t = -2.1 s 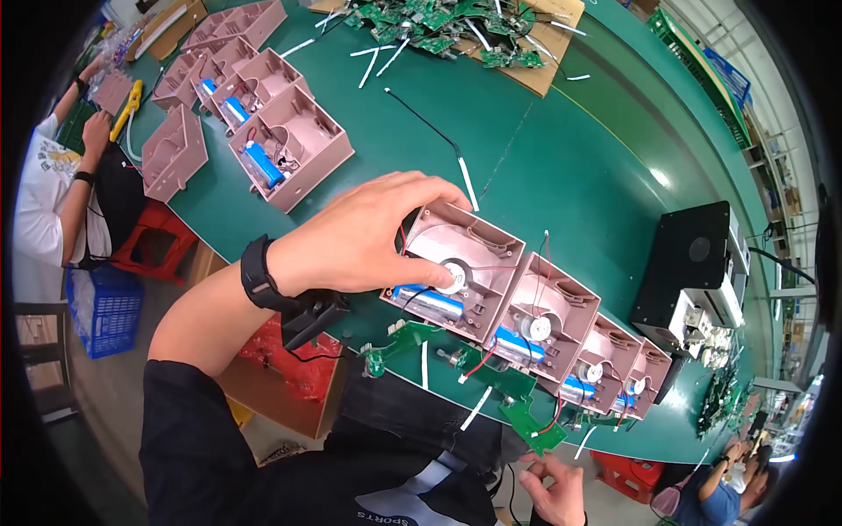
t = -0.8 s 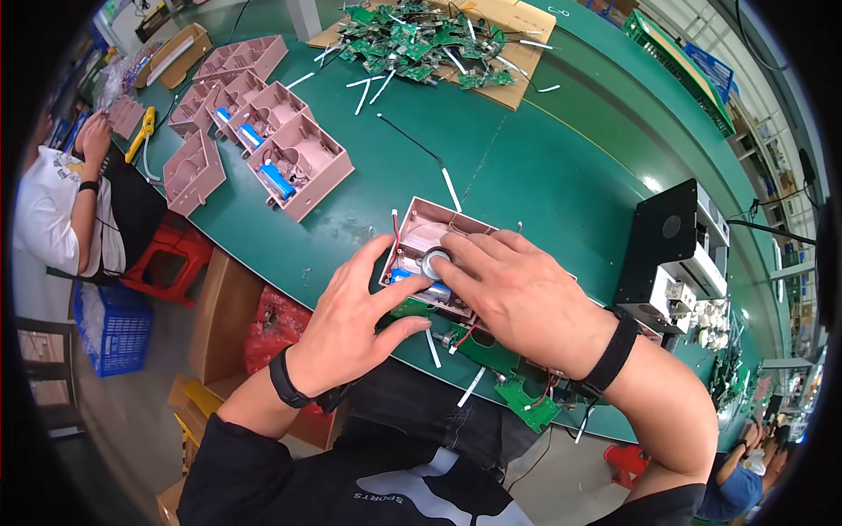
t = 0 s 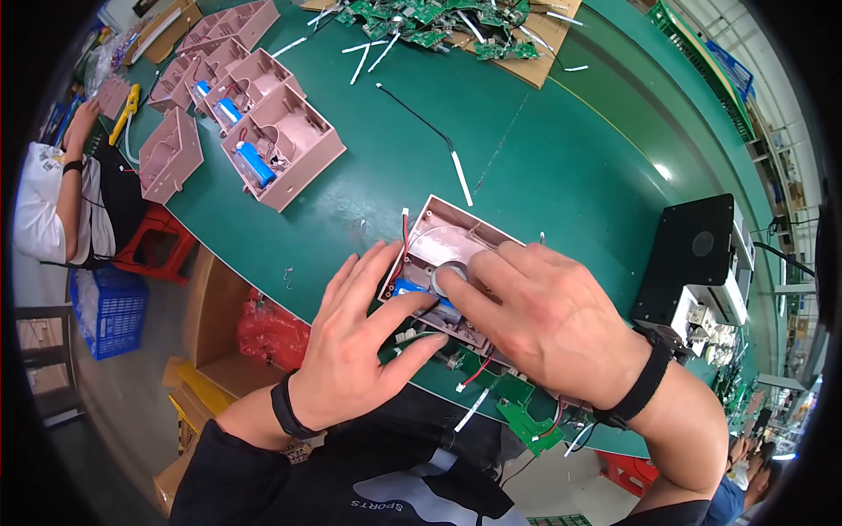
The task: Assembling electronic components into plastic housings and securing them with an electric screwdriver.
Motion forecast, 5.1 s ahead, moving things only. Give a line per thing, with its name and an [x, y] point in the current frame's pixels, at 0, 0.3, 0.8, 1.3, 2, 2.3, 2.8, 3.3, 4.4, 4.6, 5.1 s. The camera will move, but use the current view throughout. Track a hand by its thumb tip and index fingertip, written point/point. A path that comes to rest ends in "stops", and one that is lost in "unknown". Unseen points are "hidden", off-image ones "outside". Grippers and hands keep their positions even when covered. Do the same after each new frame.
black electric screwdriver: hidden hidden hidden [666, 364] [681, 337] [723, 398] [791, 367] [751, 434] [734, 417] [739, 436] [724, 442]
pink plastic housing with battery: [445, 260] [437, 255] [452, 255] [434, 248] [428, 245] [432, 245] [431, 248] [429, 245] [422, 242] [409, 243] [386, 241]
left hand: [437, 346]/[423, 302] [435, 347]/[425, 304] [406, 267]/[406, 185] [421, 252]/[432, 191] [417, 245]/[427, 188] [420, 244]/[428, 188] [419, 247]/[429, 190] [420, 247]/[427, 187] [409, 242]/[417, 177] [397, 244]/[406, 178] [375, 240]/[373, 169]
right hand: [489, 318]/[461, 279] [474, 306]/[453, 279] [491, 339]/[470, 302] [696, 345]/[698, 340] [704, 318]/[684, 312] [747, 383]/[741, 371] [809, 326]/[796, 325] [773, 413]/[771, 397] [742, 391]/[741, 381] [754, 428]/[756, 402] [756, 463]/[760, 417]

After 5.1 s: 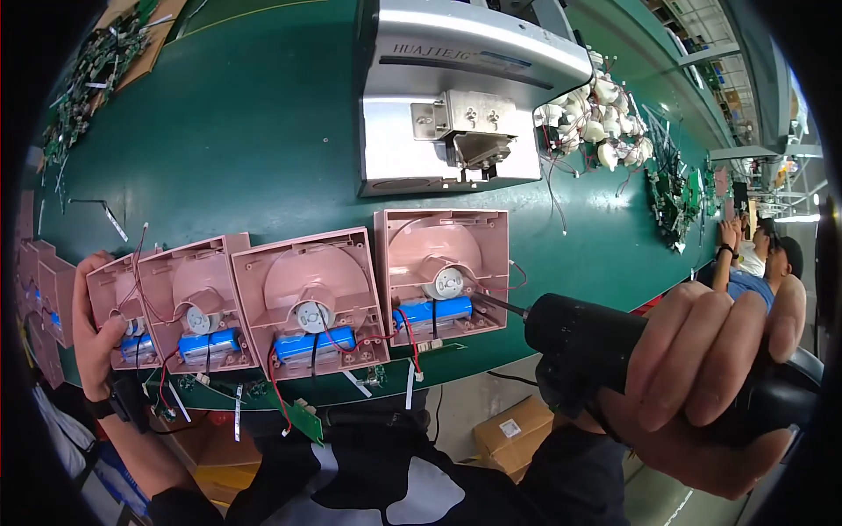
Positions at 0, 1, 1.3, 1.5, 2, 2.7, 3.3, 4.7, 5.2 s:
black electric screwdriver: [671, 362] [640, 335] [649, 328] [643, 337] [707, 382] [786, 207] [659, 363] [759, 110] outside
left hand: [115, 320]/[103, 259] [366, 357]/[419, 312] [373, 351]/[403, 312] [370, 350]/[396, 314] [337, 364]/[394, 304] [104, 307]/[98, 263] [132, 316]/[109, 246] [146, 305]/[124, 241] [143, 306]/[122, 237]
right hand: [770, 441]/[759, 281] [750, 388]/[697, 230] [742, 378]/[700, 240] [738, 395]/[704, 251] unknown

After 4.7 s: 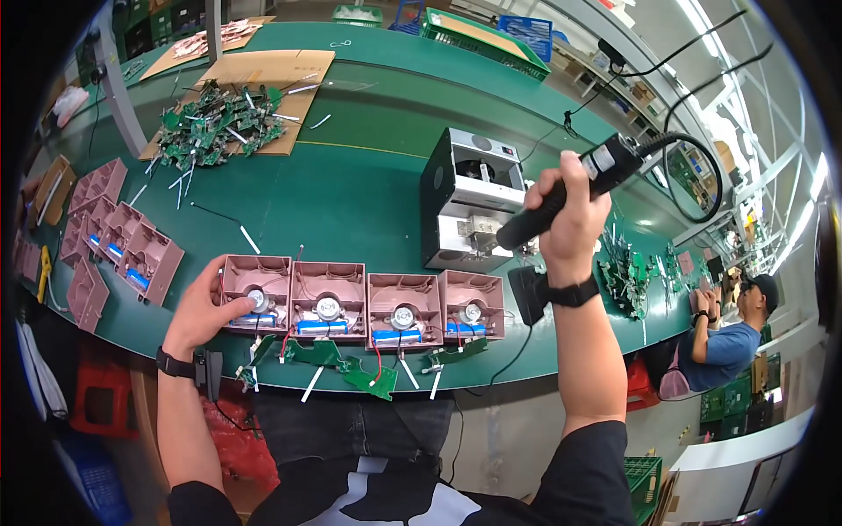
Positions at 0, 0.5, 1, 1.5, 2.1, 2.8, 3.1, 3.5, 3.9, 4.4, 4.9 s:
black electric screwdriver: [572, 192] [524, 290] [509, 278] [486, 269] [492, 262] [574, 220] [476, 282] [453, 271] [448, 253] [570, 184] [439, 265]
right hand: [576, 157]/[564, 162] [518, 275]/[512, 249] [488, 260]/[491, 244] [464, 249]/[472, 235] [463, 248]/[467, 228] [600, 175]/[574, 174] [467, 267]/[464, 230] [440, 253]/[440, 234] [428, 234]/[429, 218] [582, 142]/[570, 160] [460, 230]/[427, 207]

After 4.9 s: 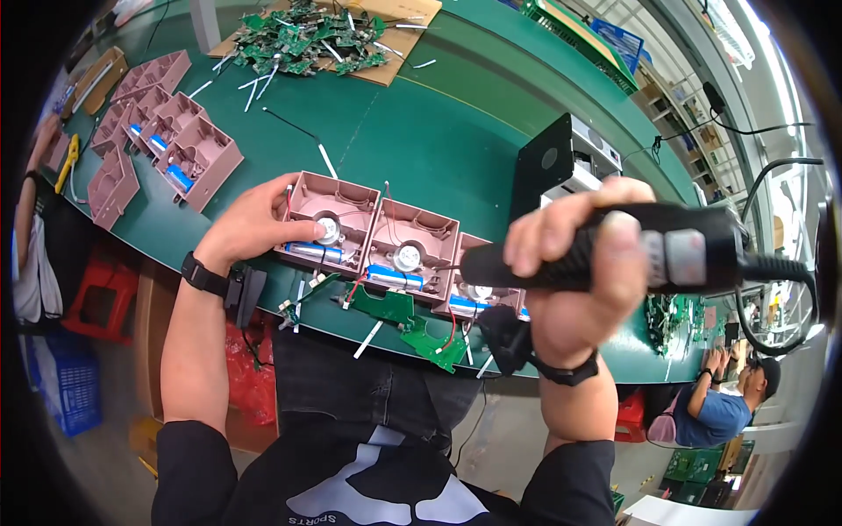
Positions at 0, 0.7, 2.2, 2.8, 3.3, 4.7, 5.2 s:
black electric screwdriver: [605, 255] [528, 207] [691, 226] [671, 261] [496, 204] [674, 215] [583, 192]
right hand: [641, 229]/[606, 193] [490, 178]/[498, 167] [704, 187]/[692, 189] [725, 232]/[689, 197] [485, 171]/[484, 141] [685, 182]/[672, 184] [642, 128]/[581, 96]

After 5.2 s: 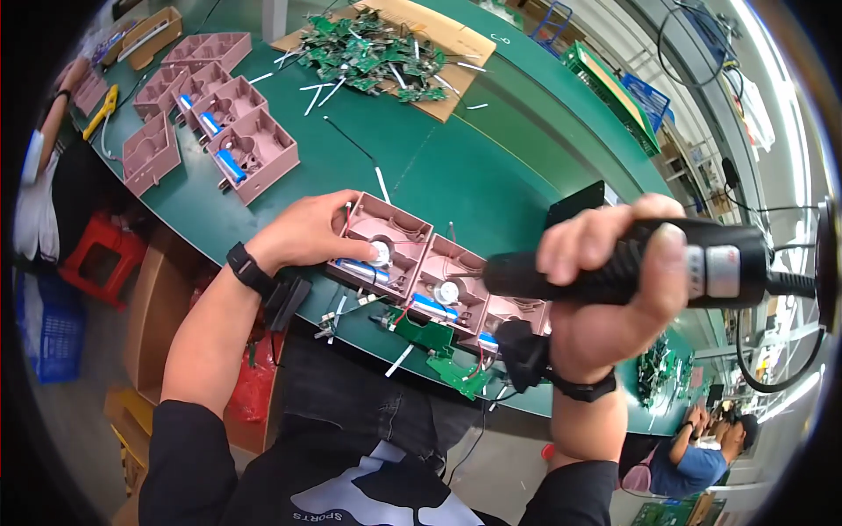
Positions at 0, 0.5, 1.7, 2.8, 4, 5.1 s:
black electric screwdriver: [629, 270] [476, 196] [675, 275] [436, 177] [609, 315] [599, 324]
pink plastic housing with battery: [382, 246] [386, 251] [363, 253] [385, 258] [385, 244] [361, 238]
left hand: [368, 255]/[360, 199] [375, 259]/[363, 200] [332, 205]/[346, 193] [376, 240]/[375, 207] [413, 299]/[393, 284] [384, 274]/[369, 275]
right hand: [677, 232]/[642, 200] [461, 162]/[466, 152] [687, 247]/[674, 252] [414, 152]/[423, 137] [617, 297]/[611, 296] [517, 343]/[525, 349]

